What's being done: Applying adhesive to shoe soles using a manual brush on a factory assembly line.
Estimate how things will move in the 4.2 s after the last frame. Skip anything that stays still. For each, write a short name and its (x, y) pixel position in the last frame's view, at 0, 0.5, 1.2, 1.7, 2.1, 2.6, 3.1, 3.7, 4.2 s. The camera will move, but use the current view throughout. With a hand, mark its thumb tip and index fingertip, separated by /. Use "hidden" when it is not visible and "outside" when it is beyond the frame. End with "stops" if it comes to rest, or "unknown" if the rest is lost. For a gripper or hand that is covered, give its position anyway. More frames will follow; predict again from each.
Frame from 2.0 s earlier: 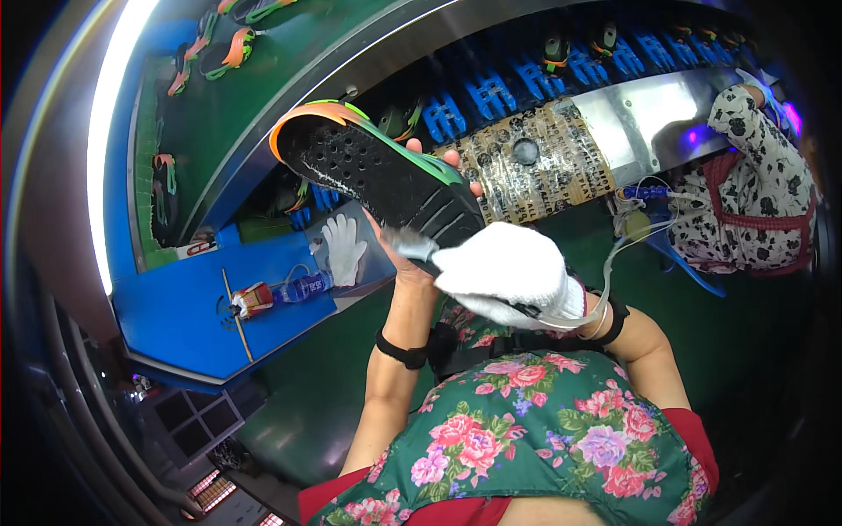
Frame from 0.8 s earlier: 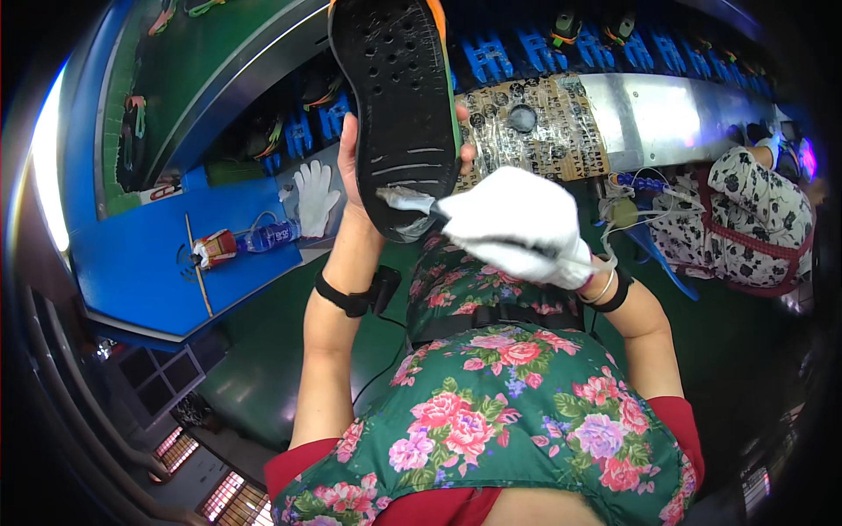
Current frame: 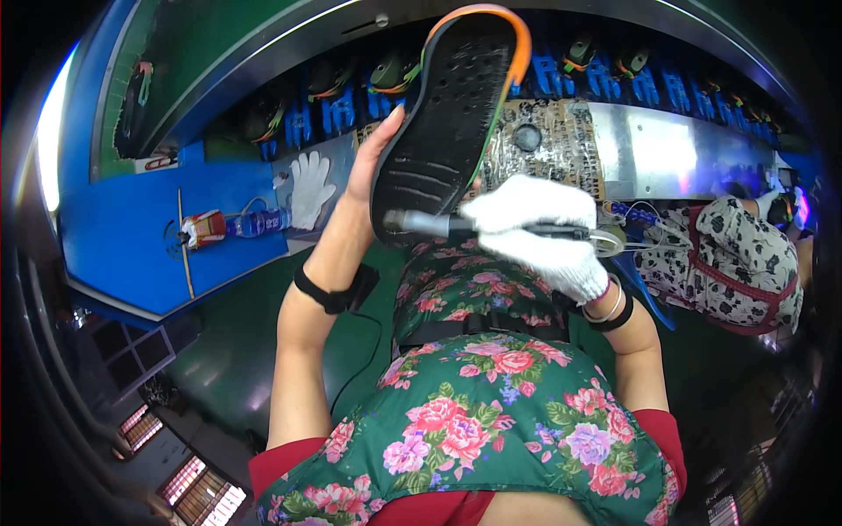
glue brush with feed tube: (476, 227) (463, 253) (495, 202) (464, 200) (487, 204) (498, 202) (512, 187) (520, 120) (456, 159)
black sole with orange-green rim: (447, 125) (416, 148) (166, 147) hidden hidden hidden hidden hidden hidden
black sole with orange-green rim: outside outside hidden hidden outside (336, 136) (442, 178) (458, 162) (435, 116)
left hand: (396, 106)/(465, 113) (372, 137)/(446, 130) (134, 163)/(173, 92) (206, 23)/(198, 21) outside/(234, 2) (333, 147)/(346, 140) (350, 171)/(451, 156) (367, 166)/(441, 119) (368, 155)/(421, 124)
right hand: (483, 245)/(480, 225) (469, 274)/(462, 255) (509, 206)/(500, 186) (471, 202)/(462, 186) (494, 207)/(488, 189) (519, 205)/(507, 180) (511, 212)/(508, 180) (505, 175)/(508, 136) (464, 202)/(450, 173)

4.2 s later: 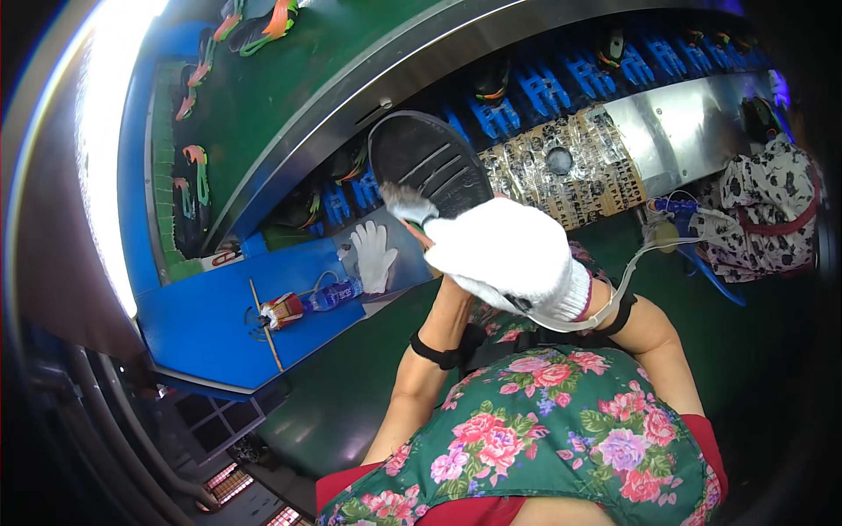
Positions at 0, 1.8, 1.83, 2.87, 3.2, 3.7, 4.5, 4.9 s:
glue brush with feed tube: (447, 234) (477, 280) (477, 279) (502, 260) (497, 263) (509, 241) (542, 255) (545, 285)
black sole with orange-green rim: (441, 184) (406, 202) (405, 202) (398, 178) (413, 169) (428, 181) (475, 195) (538, 213)
left hand: (402, 226)/(439, 187) (342, 229)/(441, 193) (343, 227)/(440, 192) (337, 226)/(419, 170) (337, 228)/(421, 161) (346, 224)/(437, 166) (330, 228)/(452, 171) (343, 197)/(489, 139)
right hand: (464, 264)/(443, 249) (492, 294)/(480, 283) (493, 294)/(481, 285) (509, 268)/(507, 259) (494, 275)/(491, 261) (518, 258)/(512, 237) (553, 262)/(548, 244) (547, 294)/(544, 280)

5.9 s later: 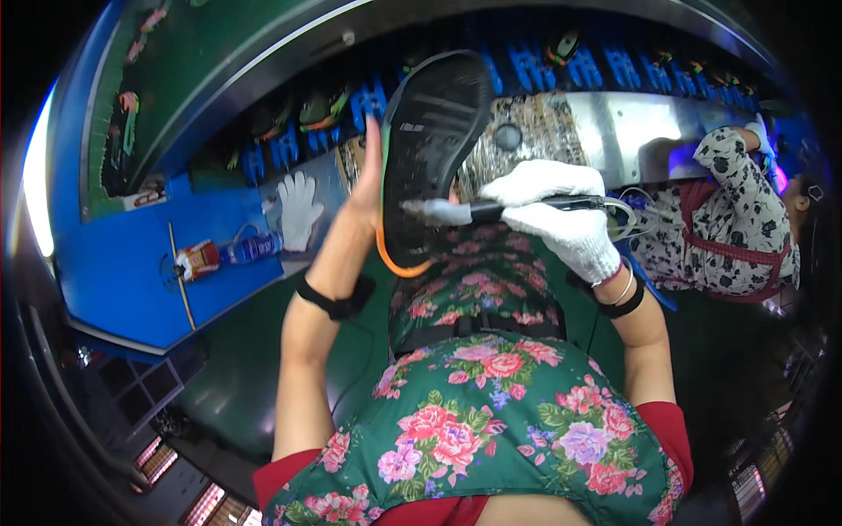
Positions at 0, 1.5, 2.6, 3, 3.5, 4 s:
glue brush with feed tube: (493, 209) (465, 160) (462, 217) (459, 233) (456, 302) (439, 256)
black sole with orange-green rim: (428, 155) (430, 143) (362, 126) (370, 117) (397, 135) (430, 132)
left hand: (380, 123)/(457, 145) (389, 161)/(469, 134) (317, 135)/(420, 84) (309, 139)/(410, 82) (322, 132)/(444, 104) (348, 118)/(435, 114)
right hand: (504, 221)/(498, 206) (475, 199)/(459, 168) (457, 254)/(449, 238) (458, 268)/(452, 254) (457, 308)/(445, 297) (456, 286)/(442, 277)

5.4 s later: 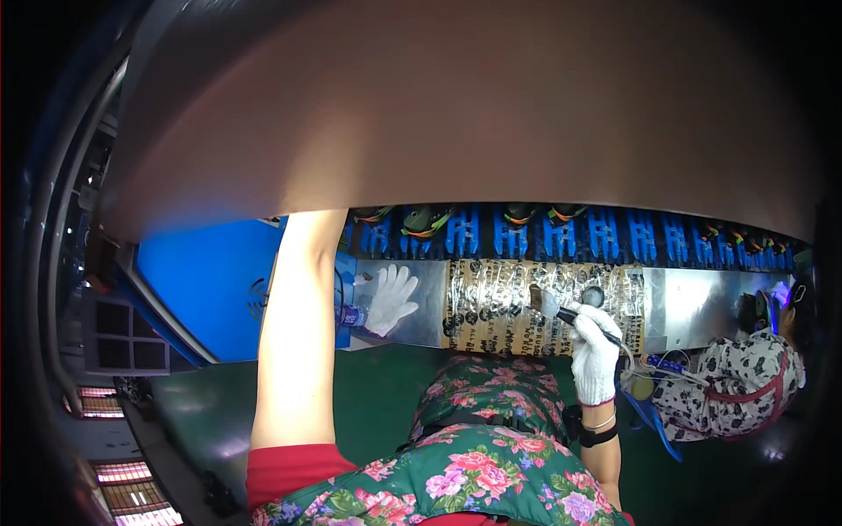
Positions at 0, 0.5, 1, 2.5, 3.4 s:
glue brush with feed tube: (568, 316) (584, 316) (578, 322) (578, 314) (563, 343)
black sole with orange-green rim: hidden (423, 205) (512, 297) (523, 297) (527, 277)
left hand: (394, 159)/(389, 144) (399, 214)/(384, 187) (497, 327)/(529, 297) (476, 281)/(538, 282) (460, 266)/(550, 295)
right hand: (582, 322)/(583, 310) (600, 317)/(599, 306) (590, 334)/(588, 309) (567, 347)/(575, 323) (551, 372)/(554, 356)

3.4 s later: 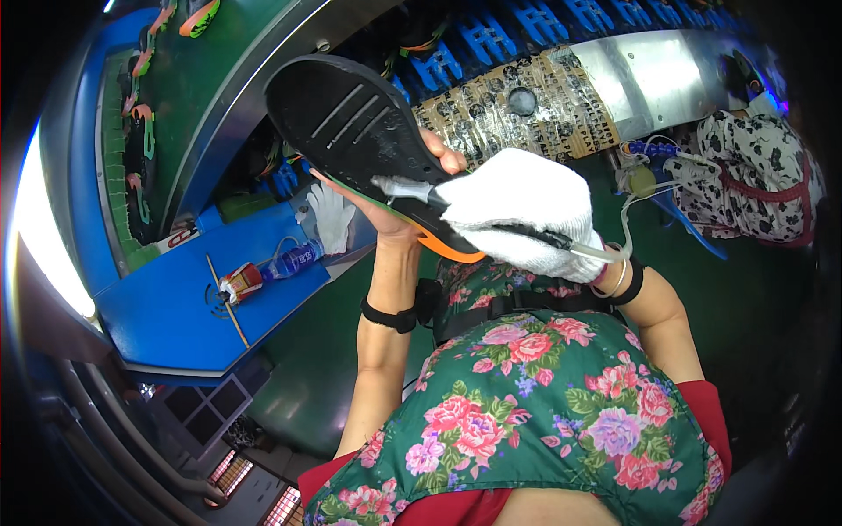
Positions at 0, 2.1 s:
glue brush with feed tube: (458, 204) (484, 200)
black sole with orange-green rim: (368, 151) (351, 115)
left hand: (308, 183)/(425, 146) (275, 190)/(368, 76)
right hand: (465, 245)/(447, 231) (504, 206)/(491, 183)

